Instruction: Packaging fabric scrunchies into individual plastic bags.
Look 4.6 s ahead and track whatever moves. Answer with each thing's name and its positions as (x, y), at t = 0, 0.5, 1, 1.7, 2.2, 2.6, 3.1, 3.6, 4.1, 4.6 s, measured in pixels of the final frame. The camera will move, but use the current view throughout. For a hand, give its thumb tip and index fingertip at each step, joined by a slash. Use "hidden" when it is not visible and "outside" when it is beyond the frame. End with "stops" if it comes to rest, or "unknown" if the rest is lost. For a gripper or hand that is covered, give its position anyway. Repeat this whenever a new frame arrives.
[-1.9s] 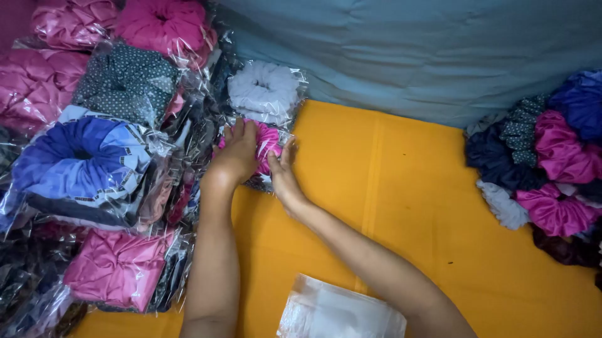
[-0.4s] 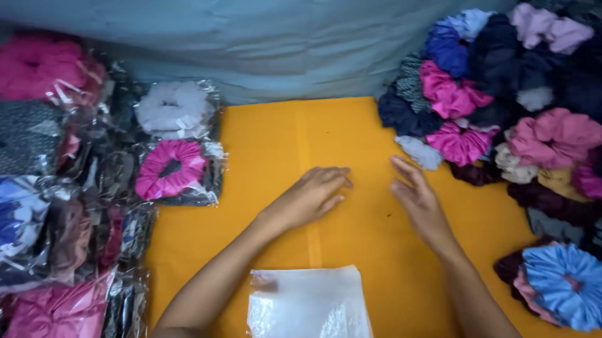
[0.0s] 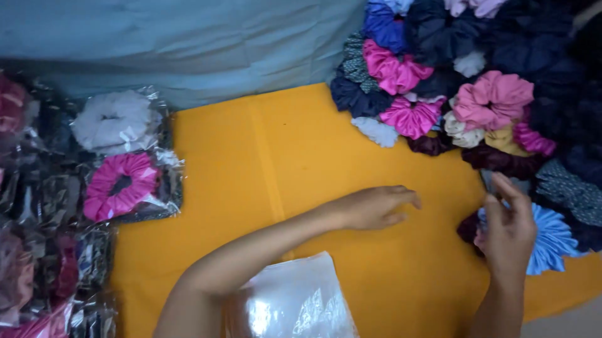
light blue satin scrunchie: (538, 238) (523, 226) (516, 226) (380, 134) (280, 146) (269, 150) (260, 145) stops
left hand: (398, 217)/(415, 207) (494, 215)/(485, 199) (494, 218)/(486, 203) (361, 143)/(355, 116) (268, 151)/(260, 150) (254, 163)/(249, 154) (252, 177)/(260, 167) (261, 175)/(257, 171) stops
right hand: (489, 200)/(497, 179) (536, 236)/(574, 230) (534, 228)/(543, 231) (397, 144)/(409, 128) (288, 147)/(290, 113) (260, 188)/(259, 162) (279, 176)/(274, 171) (271, 184)/(264, 166) (272, 184)/(272, 172) (276, 175)/(272, 169)

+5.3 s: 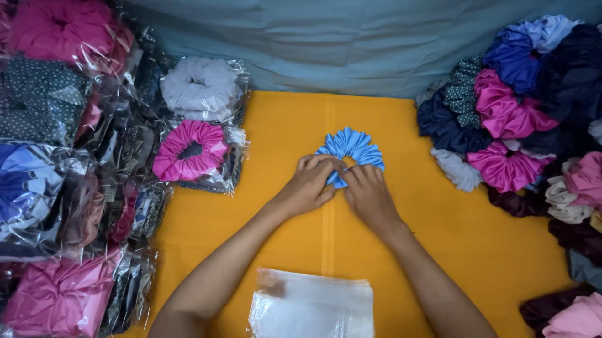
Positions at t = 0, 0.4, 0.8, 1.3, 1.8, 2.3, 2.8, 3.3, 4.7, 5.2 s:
right hand: (348, 185)/(343, 177) (339, 196)/(342, 183) (354, 191)/(351, 185) (351, 189)/(349, 183) (356, 190)/(352, 184) (358, 187)/(356, 181) (359, 182)/(358, 182) (363, 179)/(364, 179) (358, 184)/(354, 177) (362, 181)/(356, 178)

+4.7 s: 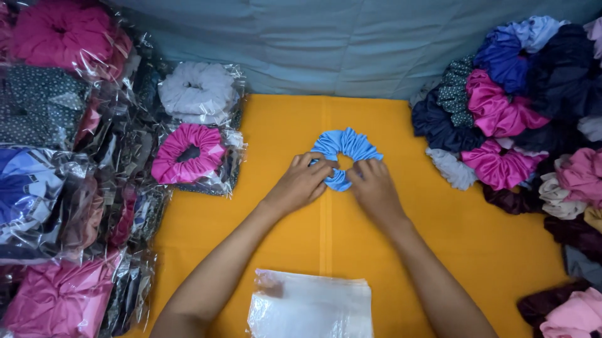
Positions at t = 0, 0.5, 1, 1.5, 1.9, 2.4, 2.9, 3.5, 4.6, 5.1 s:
left hand: (324, 183)/(330, 177) (327, 184)/(334, 174) (324, 185)/(332, 177) (325, 183)/(329, 178) (325, 191)/(329, 174) (326, 181)/(332, 168) (329, 181)/(333, 167) (330, 183)/(331, 168) (322, 182)/(326, 170) (323, 170)/(324, 164)
right hand: (354, 184)/(350, 178) (358, 181)/(352, 179) (357, 184)/(352, 178) (352, 184)/(347, 177) (340, 185)/(334, 176) (340, 182)/(336, 172) (338, 191)/(337, 172) stops

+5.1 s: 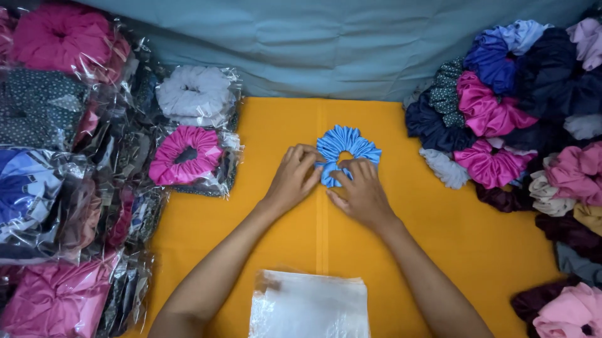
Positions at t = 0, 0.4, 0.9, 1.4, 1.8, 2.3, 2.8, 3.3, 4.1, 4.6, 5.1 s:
light blue satin scrunchie: (346, 157) (347, 157) (344, 161) (345, 173) (345, 173) (343, 173) (343, 173) (344, 173) (370, 173) (387, 196) (361, 214)
clear plastic bag: hidden hidden hidden hidden hidden hidden (309, 306) (318, 250) (313, 214) (336, 175) (335, 165)
left hand: (321, 171)/(322, 164) (323, 177)/(326, 160) (323, 188)/(335, 179) (336, 194)/(338, 159) (336, 205)/(333, 156) (317, 277)/(324, 249) (307, 279)/(318, 270) (314, 222)/(318, 222) (310, 174)/(315, 173) (325, 145)/(331, 147) (334, 195)/(335, 186)
right hand: (333, 188)/(333, 175) (352, 182)/(337, 174) (352, 181)/(343, 171) (340, 188)/(341, 157) (345, 188)/(345, 159) (343, 182)/(342, 156) (344, 183)/(343, 156) (355, 175)/(342, 156) (374, 167)/(360, 154) (390, 187)/(384, 172) (360, 207)/(346, 197)

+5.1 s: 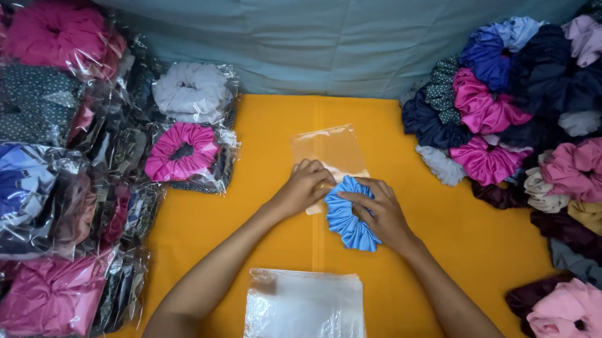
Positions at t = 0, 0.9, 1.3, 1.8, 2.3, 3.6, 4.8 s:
light blue satin scrunchie: (355, 213) (348, 223) (341, 227) (345, 204) (345, 192) (343, 174) (337, 159)
clear plastic bag: (329, 164) (329, 162) (332, 163) (335, 158) stops
left hand: (328, 194)/(329, 185) (326, 185)/(333, 182) (325, 190)/(339, 183) (325, 190)/(344, 176) (315, 174)/(316, 161) (321, 173)/(315, 169) (315, 173)/(315, 164)
right hand: (354, 206)/(340, 196) (345, 217)/(331, 209) (339, 220)/(327, 206) (347, 196)/(349, 179) (347, 183)/(349, 163) (358, 176)/(366, 157) (364, 164)/(369, 161)

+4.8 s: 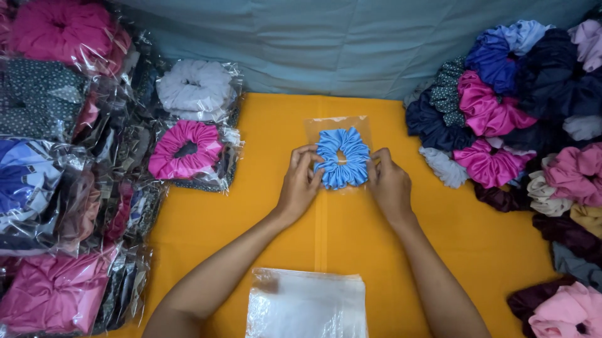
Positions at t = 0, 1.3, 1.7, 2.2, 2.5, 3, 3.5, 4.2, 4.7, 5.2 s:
light blue satin scrunchie: (342, 158) (342, 143) (346, 152) stops
left hand: (320, 172)/(321, 163) (322, 173)/(328, 159) (336, 203)/(337, 185) (335, 231)/(337, 200) (333, 232)/(337, 199) (336, 229)/(338, 197) (335, 231)/(337, 198) (366, 160)/(375, 145) (359, 160)/(369, 154) (357, 165)/(370, 152)
right hand: (370, 164)/(374, 161) (326, 162)/(324, 133) (329, 171)/(334, 144) (330, 171)/(331, 144) (331, 165)/(329, 134) (328, 161)/(326, 134) (336, 189)/(337, 162) (332, 195)/(333, 170) (336, 195)/(333, 183) (378, 175)/(376, 167)

